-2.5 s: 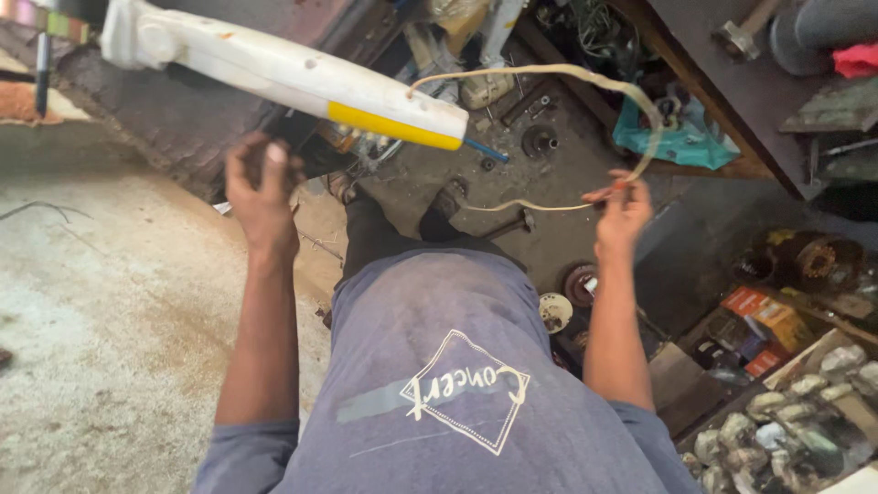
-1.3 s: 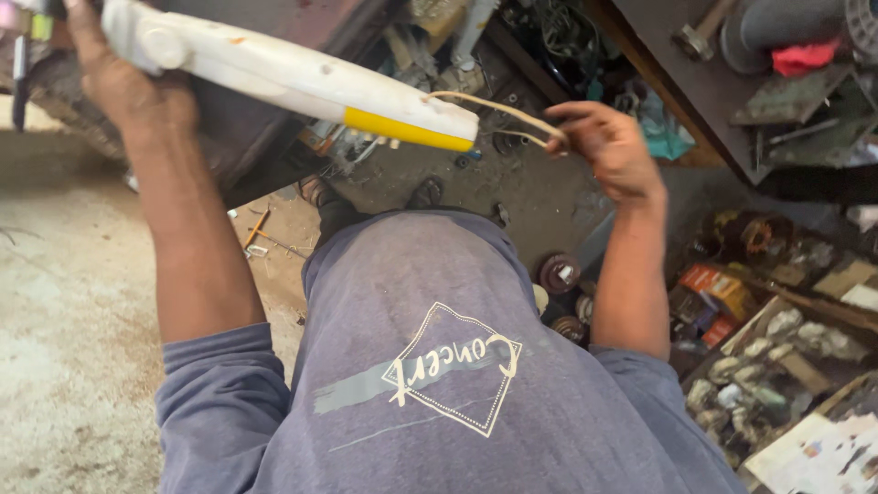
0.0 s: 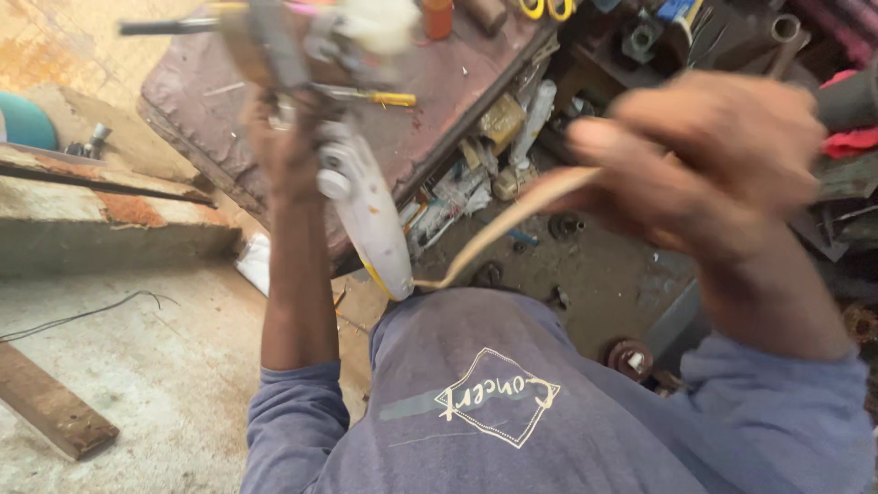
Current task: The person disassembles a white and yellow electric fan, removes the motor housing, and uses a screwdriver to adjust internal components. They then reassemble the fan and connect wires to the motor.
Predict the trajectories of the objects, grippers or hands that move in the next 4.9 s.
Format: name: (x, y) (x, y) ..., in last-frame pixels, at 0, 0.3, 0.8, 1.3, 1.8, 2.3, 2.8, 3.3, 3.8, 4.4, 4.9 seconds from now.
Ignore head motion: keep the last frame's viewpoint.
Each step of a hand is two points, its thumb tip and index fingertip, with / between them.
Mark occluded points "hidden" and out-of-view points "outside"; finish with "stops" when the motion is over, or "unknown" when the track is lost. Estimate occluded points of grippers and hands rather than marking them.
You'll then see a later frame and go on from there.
white and yellow fan body with brass motor: (336, 144) (422, 186) (444, 207) (490, 224) (502, 226) (508, 167) (513, 153) (504, 142) (504, 195) (492, 159) (497, 146)
beige power cord: (528, 206) (403, 143) (477, 216) (510, 193) (551, 200) (519, 143) (545, 142) (554, 156) (566, 192) (511, 132) (550, 161)
left hand: (313, 95)/(303, 72) (428, 209)/(426, 130) (427, 251)/(456, 158) (460, 269)/(498, 154) (463, 265)/(511, 170) (489, 202)/(513, 140) (520, 188)/(519, 105) (517, 183)/(479, 109) (482, 246)/(485, 160) (490, 195)/(496, 147) (509, 206)/(469, 113)
right hand: (556, 174)/(581, 115) (475, 98)/(446, 71) (544, 154)/(547, 128) (573, 145)/(601, 107) (620, 171)/(642, 138) (525, 203)/(533, 185) (523, 245)/(524, 214) (541, 266)/(527, 229) (645, 174)/(624, 147) (512, 227)/(501, 222) (512, 286)/(494, 255)

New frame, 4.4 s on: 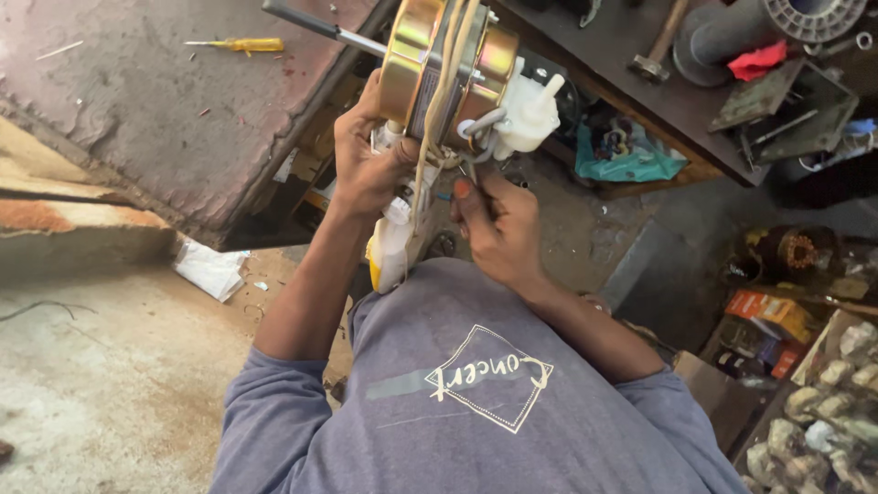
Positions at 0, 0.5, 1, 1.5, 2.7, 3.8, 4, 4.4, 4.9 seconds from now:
white and yellow fan body with brass motor: (425, 117) (430, 103) (422, 179) (370, 108) (366, 201) (117, 133) (129, 113) (129, 132) (125, 148)
beige power cord: (446, 89) (483, 110) (463, 156) (400, 92) (411, 182) (243, 59) (264, 59) (258, 100) (251, 123)
left hand: (426, 154)/(431, 106) (449, 165)/(398, 71) (401, 229)/(413, 146) (385, 139)/(347, 67) (376, 249)/(347, 169) (214, 118)/(208, 81) (220, 111)/(225, 73) (219, 142)/(225, 108) (225, 167)/(225, 137)
right hand: (459, 190)/(448, 187) (459, 247)/(439, 218) (506, 79)/(497, 73) (411, 203)/(404, 175) (416, 228)/(401, 200) (308, 91)/(308, 77) (322, 97)/(322, 83) (314, 125)/(311, 112) (308, 133)/(305, 123)

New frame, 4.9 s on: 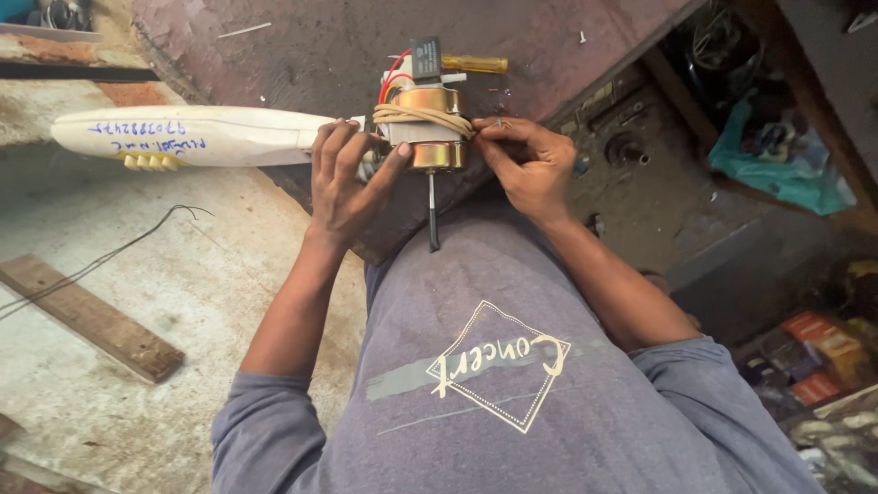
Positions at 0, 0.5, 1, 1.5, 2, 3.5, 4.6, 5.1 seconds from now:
white and yellow fan body with brass motor: (305, 137) (330, 135) (352, 142) (349, 143) (319, 142) (323, 145) (350, 146) (352, 145)
beige power cord: (428, 117) (482, 135) (485, 140) (487, 146) (484, 141) (489, 145) (496, 146) hidden
left hand: (392, 163)/(408, 144) (491, 146)/(509, 104) (522, 136)/(527, 110) (510, 116)/(525, 102) (469, 152)/(478, 121) (485, 155)/(499, 133) (486, 150)/(491, 135) (486, 170)/(504, 149)
right hand: (485, 139)/(488, 130) (507, 129)/(511, 114) (510, 130)/(525, 125) (516, 135)/(526, 116) (514, 138)/(519, 125) (508, 137)/(510, 125) (503, 125)/(500, 123) (507, 142)/(503, 132)

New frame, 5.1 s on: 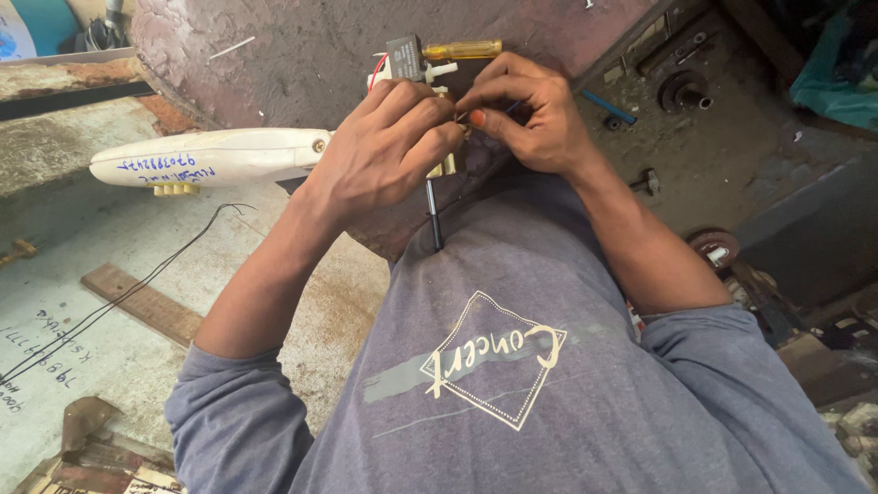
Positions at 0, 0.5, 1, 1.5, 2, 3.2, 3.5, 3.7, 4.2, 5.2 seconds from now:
white and yellow fan body with brass motor: (306, 148) (304, 149) (299, 150) (304, 148) (247, 159) (289, 148) (287, 149) (289, 148) (284, 148) (295, 145)
left hand: (442, 151)/(454, 127) (436, 145)/(449, 120) (471, 115)/(476, 58) (468, 98)/(461, 74) (424, 111)/(423, 88) (431, 135)/(443, 121) (429, 132)/(451, 118) (439, 134)/(451, 113) (430, 123)/(455, 116) (474, 104)/(470, 50)
right hand: (472, 116)/(465, 107) (473, 123)/(467, 107) (486, 101)/(483, 84) (474, 103)/(479, 80) (476, 105)/(476, 93) (470, 113)/(469, 102) (471, 116)/(476, 94) (475, 114)/(481, 92) (479, 103)/(486, 89) (484, 121)/(494, 90)

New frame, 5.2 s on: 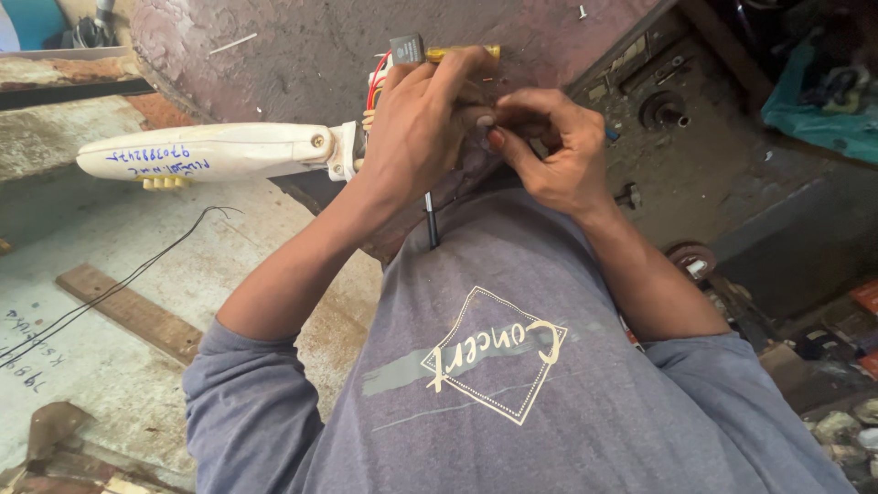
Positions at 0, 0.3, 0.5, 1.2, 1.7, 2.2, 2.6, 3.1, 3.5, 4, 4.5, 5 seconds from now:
white and yellow fan body with brass motor: (305, 144) (308, 150) (309, 152) (294, 147) (297, 149) (294, 150) (293, 154) (288, 154) (293, 151) (288, 155) (296, 151) (289, 154)
left hand: (483, 114)/(484, 61) (485, 98)/(471, 49) (475, 119)/(460, 89) (447, 130)/(442, 118) (436, 126)/(434, 111) (439, 118)/(434, 100) (440, 115)/(431, 101) (445, 111)/(434, 95) (446, 111)/(437, 98) (446, 114)/(436, 98) (451, 119)/(442, 103) (448, 124)/(443, 102)
right hand: (491, 130)/(504, 101) (490, 120)/(487, 90) (488, 112)/(489, 93) (484, 108)/(482, 91) (457, 109)/(453, 98) (455, 106)/(456, 81) (453, 101)/(450, 83) (449, 97)/(440, 87) (454, 88)/(452, 82) (459, 103)/(429, 95) (467, 89)/(472, 98) (473, 102)/(461, 89)

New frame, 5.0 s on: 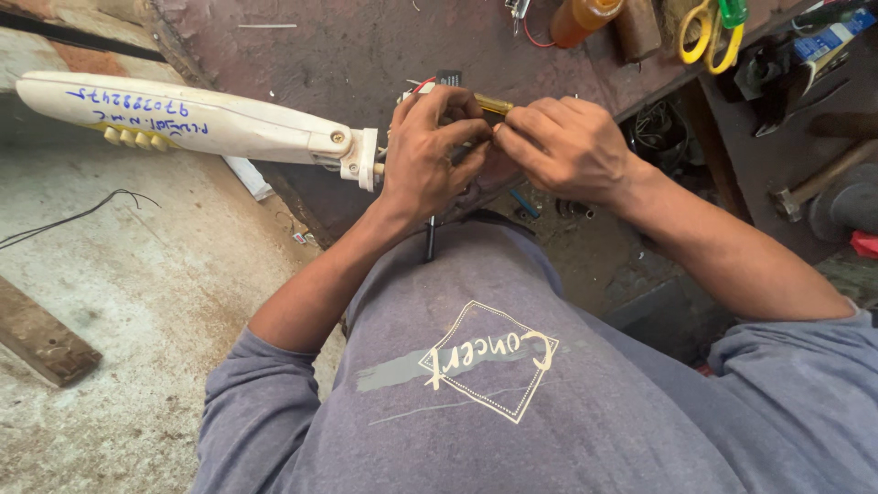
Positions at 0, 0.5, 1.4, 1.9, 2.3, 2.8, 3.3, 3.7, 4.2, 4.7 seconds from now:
white and yellow fan body with brass motor: (316, 139) (314, 136) (313, 136) (312, 134) (316, 133) (303, 137) (293, 136) (302, 141) (359, 129) (497, 158)
beige power cord: hidden hidden hidden hidden hidden (443, 130) (439, 135) (456, 135) (513, 119) (614, 152)
left hand: (482, 153)/(485, 133) (483, 154)/(488, 135) (486, 154)/(490, 134) (484, 150)/(488, 131) (475, 147)/(474, 129) (430, 122)/(419, 78) (383, 211)/(397, 101) (400, 206)/(409, 113) (451, 179)/(462, 104) (496, 180)/(530, 118)
right hand: (511, 140)/(507, 126) (511, 147)/(508, 130) (508, 152)/(510, 139) (505, 146)/(511, 131) (491, 134)/(490, 126) (474, 153)/(479, 126) (486, 154)/(488, 138) (539, 190)/(540, 177) (538, 258)/(536, 250) (537, 298)/(536, 292)

